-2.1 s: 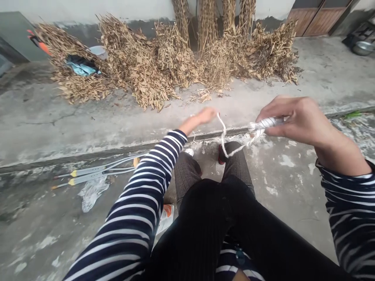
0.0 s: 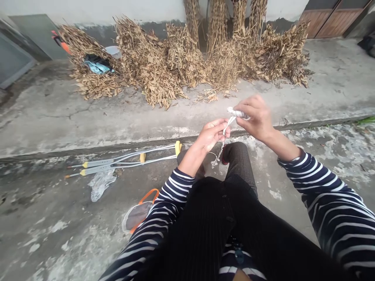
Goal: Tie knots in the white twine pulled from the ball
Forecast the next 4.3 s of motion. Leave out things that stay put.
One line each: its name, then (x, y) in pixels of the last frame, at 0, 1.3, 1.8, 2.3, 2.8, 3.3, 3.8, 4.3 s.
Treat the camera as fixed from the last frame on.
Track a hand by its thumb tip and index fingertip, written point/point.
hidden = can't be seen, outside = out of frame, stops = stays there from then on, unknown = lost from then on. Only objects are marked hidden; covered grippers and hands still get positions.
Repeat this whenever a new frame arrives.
ball of white twine: (237, 113) (232, 121) (231, 133) (229, 145) (230, 143) (232, 136) (237, 132) (236, 133)
left hand: (231, 123)/(228, 124) (230, 134)/(226, 141) (225, 125)/(225, 130) (214, 110)/(217, 104) (212, 129)/(213, 128) (227, 137)/(229, 134) (227, 137)/(225, 141) (226, 140)/(227, 142)
right hand: (234, 116)/(231, 112) (234, 124)/(228, 120) (231, 137)/(228, 131) (227, 148)/(224, 143) (228, 150)/(228, 140) (232, 137)/(229, 131) (237, 133)/(235, 126) (236, 134)/(233, 129)

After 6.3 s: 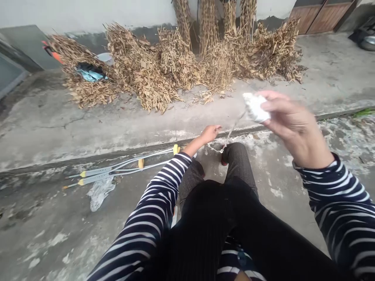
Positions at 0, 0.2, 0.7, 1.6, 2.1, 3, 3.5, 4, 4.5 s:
ball of white twine: (256, 107) (235, 113) (245, 120) (260, 88) (238, 118) (233, 134) (235, 130) (238, 127) (233, 126)
left hand: (226, 133)/(225, 130) (227, 119)/(230, 120) (187, 110)/(186, 116) (240, 148)/(241, 144) (223, 129)/(223, 116) (231, 134)/(230, 137) (227, 131)/(229, 131) (233, 130)/(230, 132) (225, 131)/(229, 134)
right hand: (253, 111)/(252, 103) (233, 114)/(233, 109) (245, 121)/(244, 115) (254, 91)/(257, 86) (238, 117)/(236, 112) (230, 136)/(234, 129) (234, 131)/(235, 127) (238, 128)/(241, 124) (233, 128)/(234, 124)

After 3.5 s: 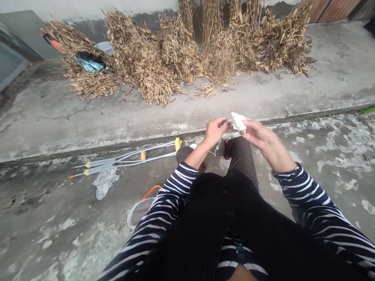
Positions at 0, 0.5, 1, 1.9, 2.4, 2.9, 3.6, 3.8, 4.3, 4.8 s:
ball of white twine: (238, 122) (241, 119) (236, 118) (242, 115) (230, 126) (231, 128) (252, 104) (271, 94) (263, 70) (249, 81)
left hand: (229, 123)/(231, 123) (236, 122)/(233, 125) (227, 124)/(231, 126) (227, 134)/(233, 135) (229, 127)/(230, 132) (232, 132)/(233, 138) (220, 147)/(217, 149) unknown
right hand: (237, 122)/(238, 119) (242, 119)/(244, 115) (236, 119)/(237, 116) (241, 118)/(245, 111) (232, 126)/(226, 124) (230, 130)/(229, 126) (255, 106)/(248, 105) (268, 97)/(264, 100) (264, 71)/(258, 74) (255, 81)/(244, 79)

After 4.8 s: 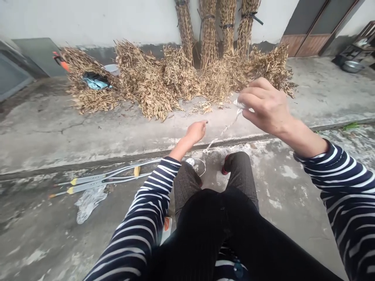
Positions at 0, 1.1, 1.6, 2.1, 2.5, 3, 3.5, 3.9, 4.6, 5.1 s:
ball of white twine: (240, 104) (237, 122) (237, 139) (233, 144) (231, 141) (231, 147) (225, 137) (219, 125) (223, 116) (221, 113)
left hand: (207, 130)/(210, 126) (225, 147)/(219, 152) (212, 129)/(212, 132) (213, 135)/(210, 137) (226, 145)/(227, 138) (224, 139)/(219, 143) (224, 139)/(221, 150) (228, 138)/(221, 147) (214, 132)/(212, 135) (217, 126)/(214, 134)
right hand: (245, 104)/(236, 102) (238, 119)/(231, 121) (238, 143)/(230, 138) (235, 152)/(225, 138) (232, 144)/(226, 134) (234, 151)/(227, 143) (226, 140)/(227, 131) (217, 127)/(224, 121) (220, 117)/(226, 112) (219, 112)/(222, 106)

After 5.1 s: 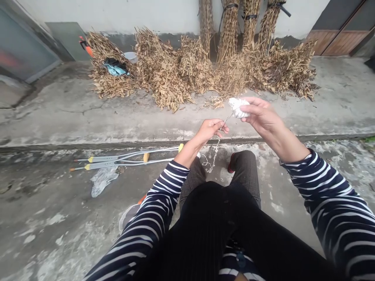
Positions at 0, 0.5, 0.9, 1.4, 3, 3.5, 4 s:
ball of white twine: (238, 108) (237, 106) (233, 128) (224, 142) hidden hidden (303, 68)
left hand: (231, 121)/(227, 129) (240, 130)/(232, 142) (232, 125)/(227, 134) (223, 120)/(216, 128) (213, 133)/(212, 135) (198, 127)/(197, 129) (245, 104)/(248, 94)
right hand: (237, 106)/(241, 100) (231, 109)/(238, 104) (228, 131)/(228, 128) (226, 146)/(223, 138) unknown

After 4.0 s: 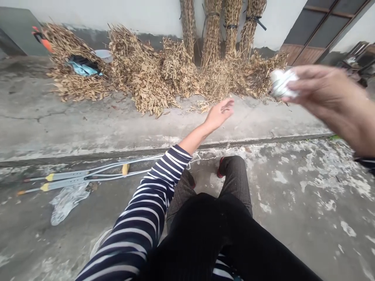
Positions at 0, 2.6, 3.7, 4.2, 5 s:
ball of white twine: (284, 84) (334, 66) (268, 104) (257, 111) (239, 124)
left hand: (231, 112)/(234, 102) (191, 122)/(193, 123) (198, 156)/(194, 160) (187, 135)/(185, 138) (240, 129)/(239, 123)
right hand: (275, 90)/(277, 82) (330, 73)/(348, 58) (265, 106)/(274, 98) unknown

